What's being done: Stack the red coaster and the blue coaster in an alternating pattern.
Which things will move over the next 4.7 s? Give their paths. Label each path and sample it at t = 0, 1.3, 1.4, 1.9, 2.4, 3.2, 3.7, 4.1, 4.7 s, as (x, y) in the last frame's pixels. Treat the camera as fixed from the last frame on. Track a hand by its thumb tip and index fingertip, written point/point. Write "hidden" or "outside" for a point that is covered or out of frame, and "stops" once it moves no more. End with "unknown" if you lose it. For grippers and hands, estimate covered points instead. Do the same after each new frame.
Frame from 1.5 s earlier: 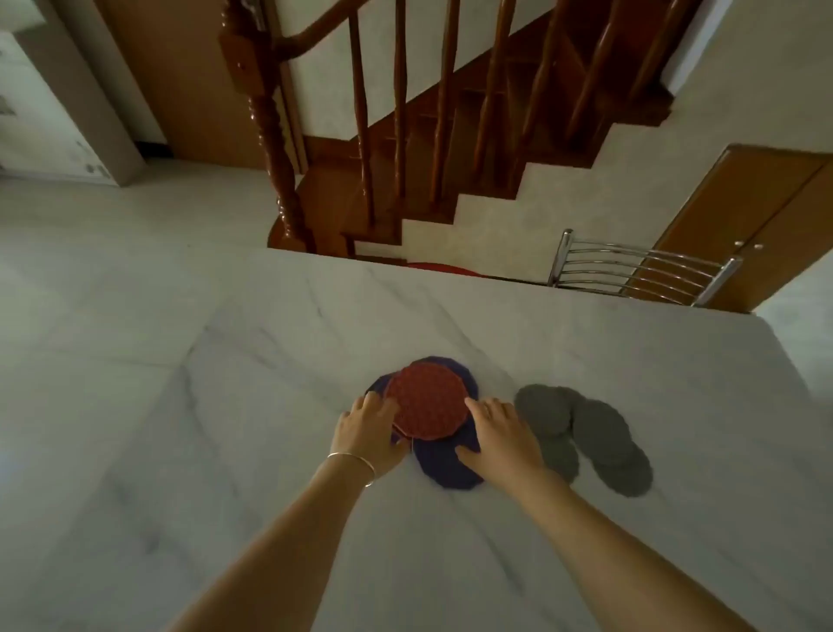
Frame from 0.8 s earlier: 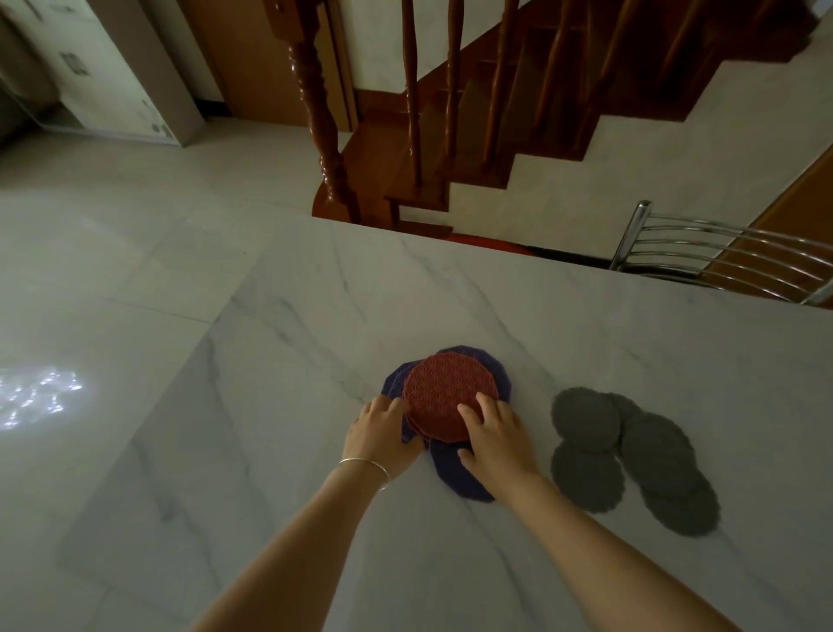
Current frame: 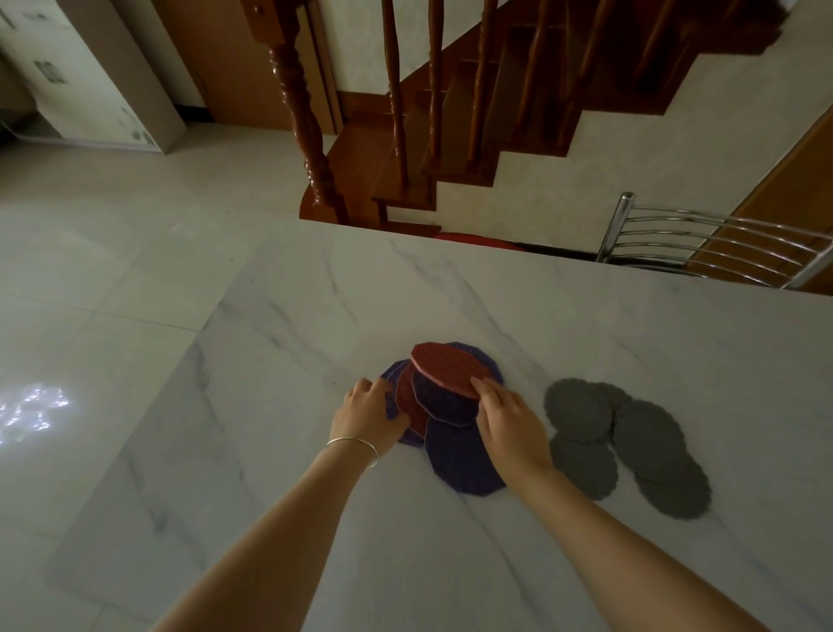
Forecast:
red patterned coaster: (450, 369) (324, 433) (314, 450) (322, 456) (299, 477) (279, 442) (278, 441) (278, 438) (278, 434)
blue patterned coaster: (462, 456) (462, 456) (459, 456) (379, 433) (275, 468) (295, 469) (301, 466) (298, 479) (282, 512)
blue patterned coaster: (456, 392) (456, 392) (456, 392) (456, 392) (456, 392) (447, 379) (444, 339) (301, 430) (325, 451)
left hand: (405, 411)/(390, 384) (285, 454)/(286, 438) (274, 469)/(277, 454) (285, 469)/(290, 451) (276, 455)/(291, 456) (291, 475)/(292, 448) (291, 467)/(293, 445) (294, 462)/(294, 443) (294, 460)/(294, 445)
right hand: (480, 405)/(477, 376) (446, 490)/(464, 443) (452, 493)/(464, 448) (433, 432)/(432, 421) (312, 483)/(305, 456) (436, 421)/(458, 381) (461, 373)/(461, 352) (347, 442)/(334, 416) (350, 477)/(332, 458)

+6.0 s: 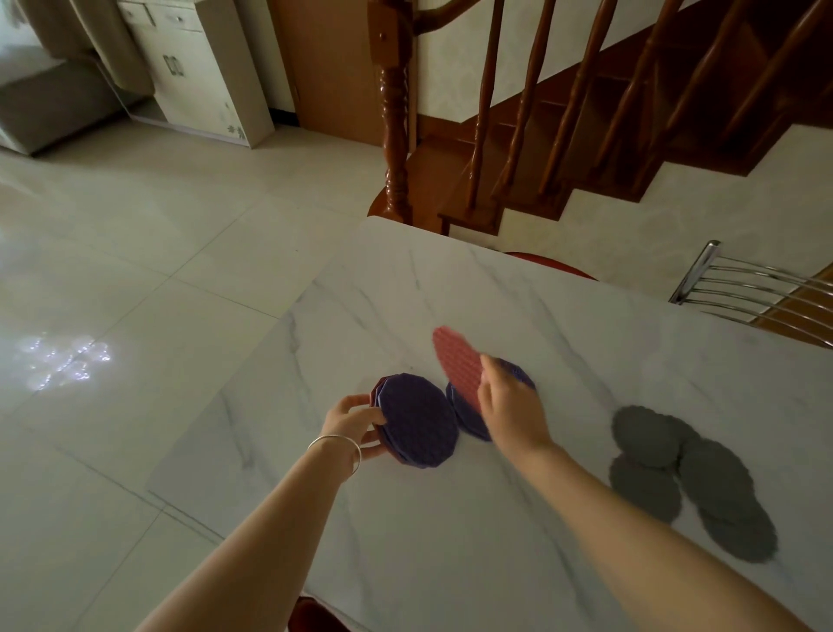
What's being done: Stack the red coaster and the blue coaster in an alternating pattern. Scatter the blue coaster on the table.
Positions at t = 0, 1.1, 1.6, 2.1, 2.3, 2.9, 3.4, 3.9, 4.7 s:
red patterned coaster: (459, 366) (387, 424) (398, 423) hidden hidden hidden hidden hidden hidden
blue patterned coaster: (510, 381) (494, 392) (453, 354) (410, 416) (412, 422) (409, 424) (410, 424) hidden hidden
blue patterned coaster: (439, 394) (439, 394) (439, 394) (439, 394) (439, 394) (461, 387) (434, 346) (389, 420) (792, 542)
left hand: (384, 423)/(382, 403) (371, 433)/(365, 411) (375, 411)/(369, 405) (385, 421)/(372, 405) (380, 427)/(368, 406) (376, 429)/(365, 409) (380, 426)/(367, 407) (395, 411)/(378, 401) (567, 427)/(554, 395)
right hand: (485, 381)/(483, 356) (492, 430)/(487, 398) (476, 392)/(474, 369) (414, 453)/(404, 428) (449, 430)/(452, 399) (490, 424)/(486, 398) (477, 397)/(483, 373) (418, 453)/(411, 416) (602, 461)/(616, 445)

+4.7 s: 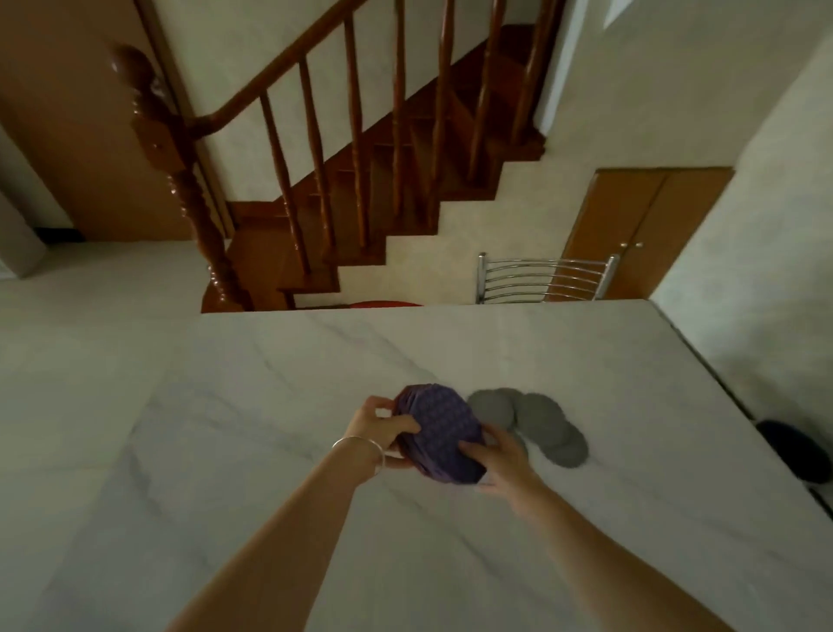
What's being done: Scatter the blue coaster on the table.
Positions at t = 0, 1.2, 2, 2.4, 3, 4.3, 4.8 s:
blue patterned coaster: hidden hidden hidden hidden (690, 368) (732, 457) (759, 503)
blue patterned coaster: (440, 431) outside (825, 364) (788, 363) (742, 341) (703, 423) (703, 423)
left hand: (418, 430)/(403, 410) (742, 400)/(712, 390) (707, 378)/(698, 368) (694, 377)/(685, 367) (649, 383)/(629, 376) (670, 456)/(647, 440) (671, 494)/(649, 477)
right hand: (455, 444)/(462, 427) (798, 398)/(802, 370) (817, 385)/(819, 350) (784, 404)/(758, 377) (751, 362)/(734, 340) (745, 506)/(717, 464) (777, 531)/(734, 515)

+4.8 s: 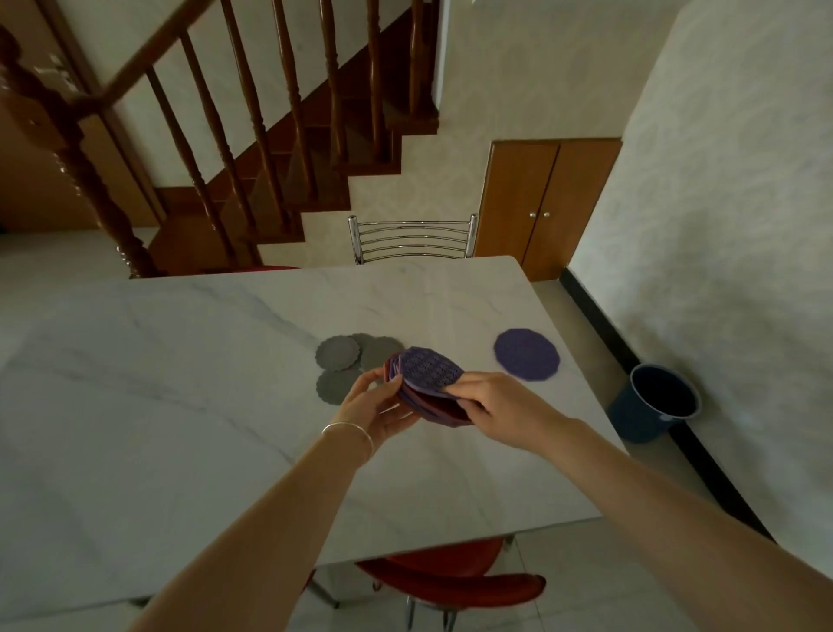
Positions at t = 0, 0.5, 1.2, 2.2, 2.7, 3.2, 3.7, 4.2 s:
blue patterned coaster: hidden hidden hidden hidden hidden hidden (101, 425) (23, 429)
red patterned coaster: (435, 405) (432, 392) (419, 377) (338, 387) (290, 410) (214, 415) (104, 385) (148, 404)
blue patterned coaster: (432, 373) (428, 362) (421, 345) (439, 445) (436, 466) stops
left hand: (406, 385)/(400, 376) (403, 380)/(397, 372) (397, 371)/(391, 358) (293, 413)/(290, 397) (228, 435)/(229, 417) (152, 447)/(154, 429) (59, 439)/(59, 420) outside
right hand: (461, 398)/(437, 391) (460, 381)/(443, 372) (459, 362)/(436, 352) (463, 506)/(443, 470) (431, 524)/(425, 492) (165, 481)/(160, 441) (110, 404)/(93, 388) (149, 399)/(140, 395)

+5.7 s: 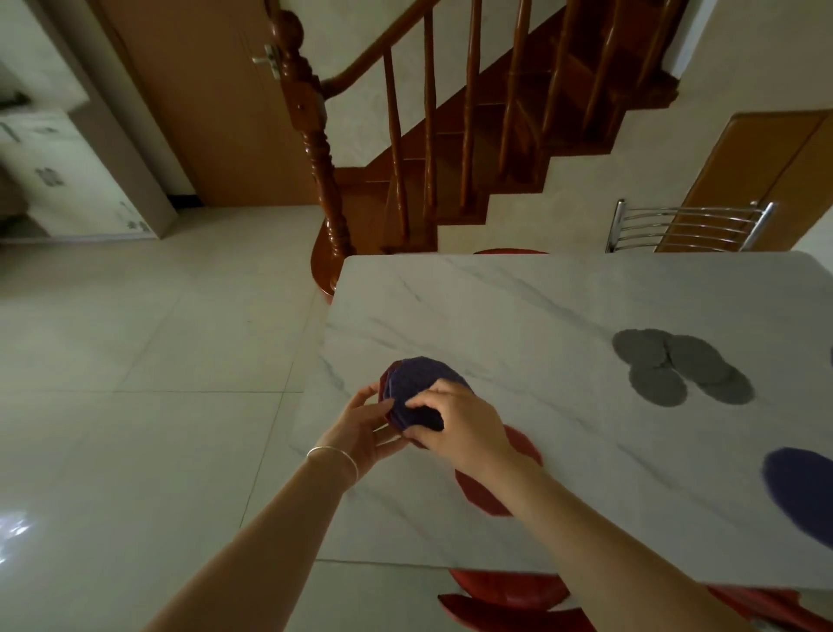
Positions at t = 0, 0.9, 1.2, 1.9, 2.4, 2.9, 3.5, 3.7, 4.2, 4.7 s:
red patterned coaster: hidden hidden hidden (401, 242) (385, 257) (380, 261) (383, 252) (396, 222) (456, 162) (509, 183)
blue patterned coaster: hidden (274, 318) (317, 305) (411, 273) (388, 286) (380, 296) (382, 287) (399, 253) (457, 191) (503, 204)
blue patterned coaster: (424, 390) (289, 304) (342, 289) (447, 313) (377, 347) (370, 357) stops
left hand: (399, 408)/(395, 390) (261, 315)/(270, 299) (296, 303)/(301, 288) (390, 255)/(405, 250) (371, 268)/(386, 262) (363, 272)/(378, 267) (366, 266)/(380, 259) (379, 237)/(392, 228) (440, 170)/(459, 170) (499, 186)/(513, 183)
right hand: (405, 427)/(406, 396) (274, 324)/(278, 307) (329, 299)/(331, 294) (434, 319)/(434, 314) (337, 349)/(343, 340) (329, 353)/(343, 349) (347, 289)/(363, 283) (359, 240)/(386, 239) (419, 179)/(438, 178) (476, 178)/(489, 183)

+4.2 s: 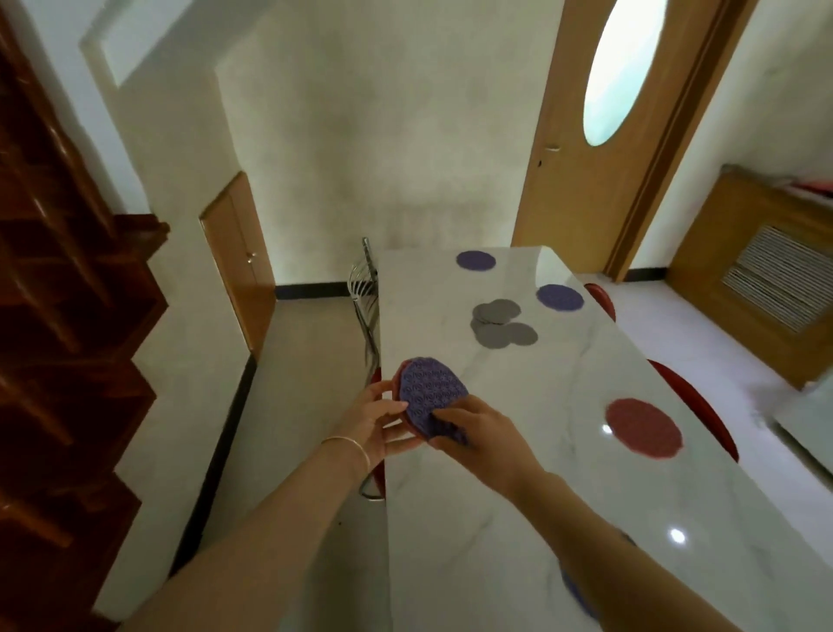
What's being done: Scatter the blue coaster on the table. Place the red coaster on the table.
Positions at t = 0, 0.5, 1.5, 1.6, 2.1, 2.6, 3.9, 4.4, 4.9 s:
red patterned coaster: (397, 386) (426, 342) (475, 328) (467, 325) (451, 360) (443, 378) (440, 279) (425, 293) (417, 298)
blue patterned coaster: (432, 397) (448, 355) (513, 402) (492, 410) (453, 441) (446, 444) stops
left hand: (409, 409)/(405, 387) (425, 352)/(427, 338) (467, 316)/(476, 311) (461, 313)/(470, 310) (442, 347)/(453, 344) (433, 362)/(445, 359) (435, 276)/(442, 275) (420, 287)/(427, 286) (393, 297)/(411, 302)
right hand: (433, 439)/(434, 409) (430, 367)/(444, 353) (506, 393)/(509, 391) (479, 405)/(487, 401) (400, 447)/(417, 433) (385, 459)/(405, 445) (425, 288)/(426, 282) (410, 296)/(412, 294) (390, 309)/(395, 303)

